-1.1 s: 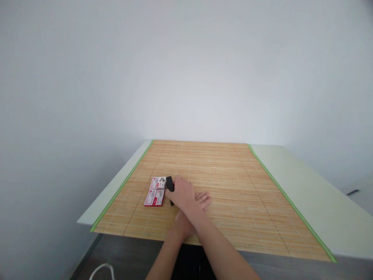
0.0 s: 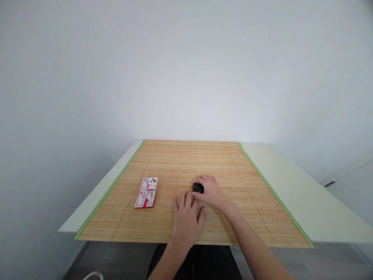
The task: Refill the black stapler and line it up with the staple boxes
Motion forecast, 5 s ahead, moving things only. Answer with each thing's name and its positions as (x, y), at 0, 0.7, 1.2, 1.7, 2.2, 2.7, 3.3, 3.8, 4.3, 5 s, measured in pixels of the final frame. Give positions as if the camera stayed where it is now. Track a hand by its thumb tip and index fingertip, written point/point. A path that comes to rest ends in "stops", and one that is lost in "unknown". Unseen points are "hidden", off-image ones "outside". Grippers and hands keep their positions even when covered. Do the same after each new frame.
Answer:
black stapler: (201, 188) (214, 190) stops
red and white staple box: (150, 198) (150, 198) (149, 199) (194, 208) (206, 207) (208, 209) (207, 209) (200, 210) (201, 209) (209, 209)
left hand: (203, 209)/(201, 195) (198, 211)/(202, 192) (159, 206)/(157, 195) (187, 217)/(195, 205) (201, 214)/(205, 197) (199, 215)/(200, 205) (194, 216)/(196, 206) (194, 215)/(196, 207) (193, 216)/(196, 207) (196, 216)/(199, 206)
right hand: (196, 192)/(196, 186) (238, 187)/(232, 181) (251, 196)/(249, 187) (212, 212)/(207, 210) (217, 206)/(212, 211) (218, 209)/(222, 220) (217, 209)/(223, 218) (203, 209)/(203, 211) (208, 206)/(208, 207) (219, 215)/(216, 206)

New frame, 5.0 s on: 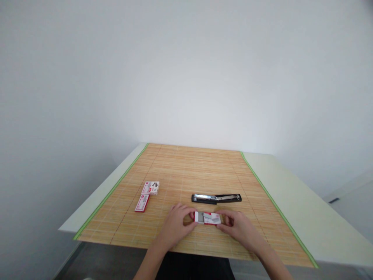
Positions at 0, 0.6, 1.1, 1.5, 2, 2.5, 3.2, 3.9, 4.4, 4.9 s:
black stapler: (216, 199) (216, 199) (216, 201) (217, 208) (217, 208) (217, 208) (214, 209) (219, 209) (214, 208) (208, 208)
left hand: (196, 224)/(200, 214) (192, 207)/(192, 202) (198, 209)/(198, 202) (199, 213)/(199, 206) (200, 214)/(198, 206) (199, 214)/(199, 206) (199, 216)/(198, 205) stops
right hand: (220, 225)/(217, 215) (210, 221)/(208, 211) (204, 210)/(203, 208) (204, 207)/(203, 207) (203, 208)/(202, 208) (204, 208)/(203, 205) (216, 208)/(214, 201) (241, 215)/(236, 206) (231, 207)/(228, 198) (215, 204)/(214, 197)

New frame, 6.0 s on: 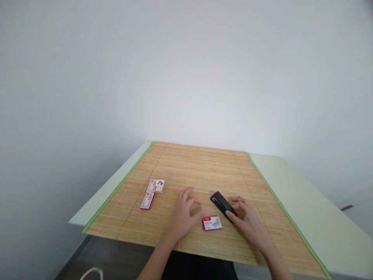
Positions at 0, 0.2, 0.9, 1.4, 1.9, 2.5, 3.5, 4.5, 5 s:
black stapler: (224, 206) (226, 208) (224, 210) (213, 209) stops
red and white staple box: (212, 223) (212, 224) (203, 216) (205, 215) (206, 214) (208, 219) (208, 219) hidden hidden
red and white staple box: (152, 186) (152, 186) (152, 186) (152, 186) (152, 186) (152, 185) (205, 211) (207, 213) (207, 213)
red and white staple box: (147, 201) (147, 201) (147, 201) (147, 201) (147, 201) (147, 201) (147, 201) (147, 200) (200, 209)
left hand: (204, 213)/(202, 207) (212, 236)/(208, 222) (202, 233)/(203, 207) (206, 231)/(205, 208) (207, 232)/(205, 201) (157, 191)/(154, 178) (210, 232)/(208, 203) (144, 210)/(151, 192) (203, 222)/(208, 202)
right hand: (229, 212)/(232, 212) (230, 213)/(236, 215) (229, 230)/(226, 210) (215, 230)/(212, 212) (217, 228)/(215, 209) stops

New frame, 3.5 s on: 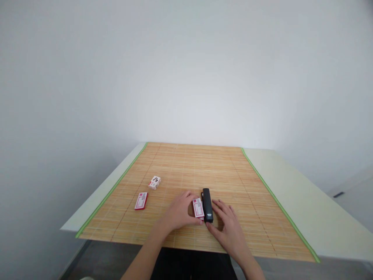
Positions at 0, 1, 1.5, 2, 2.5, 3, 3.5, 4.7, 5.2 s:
black stapler: (207, 205) (207, 205) (207, 205) (207, 205) (207, 205) (207, 205) (207, 205) (207, 204) (224, 205)
red and white staple box: (141, 201) (141, 200) (193, 205) (200, 208) (200, 208) (200, 208) (200, 208) (200, 209) (217, 210)
small white printed box: (155, 182) (155, 182) (155, 182) (155, 182) (156, 182) (180, 187) (199, 192) (199, 192) (213, 194)
left hand: (203, 227)/(201, 200) (138, 211)/(145, 192) (196, 217)/(200, 198) (204, 220)/(205, 202) (156, 178)/(155, 177) (179, 184)/(178, 182) (198, 190)/(197, 189) (198, 226)/(198, 200) (220, 232)/(216, 200)
right hand: (211, 223)/(210, 204) (210, 223)/(210, 203) (211, 224)/(209, 204) (210, 224)/(208, 206) (209, 223)/(210, 202) (206, 224)/(210, 202) (206, 223)/(210, 202) (207, 223)/(208, 203) (223, 222)/(225, 203)

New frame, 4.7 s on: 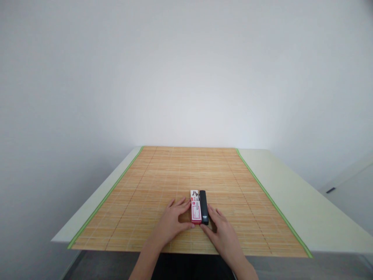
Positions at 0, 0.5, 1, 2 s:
black stapler: (204, 207) (221, 207) (248, 204) (250, 205)
red and white staple box: (196, 212) (214, 212) (243, 209) (243, 209)
small white printed box: (195, 195) (209, 196) (237, 194) (237, 194)
left hand: (195, 230)/(195, 203) (217, 234)/(212, 202) (242, 223)/(240, 200) (242, 220)/(239, 200)
right hand: (204, 226)/(205, 206) (220, 224)/(221, 205) (250, 222)/(248, 205) (252, 222)/(250, 204)

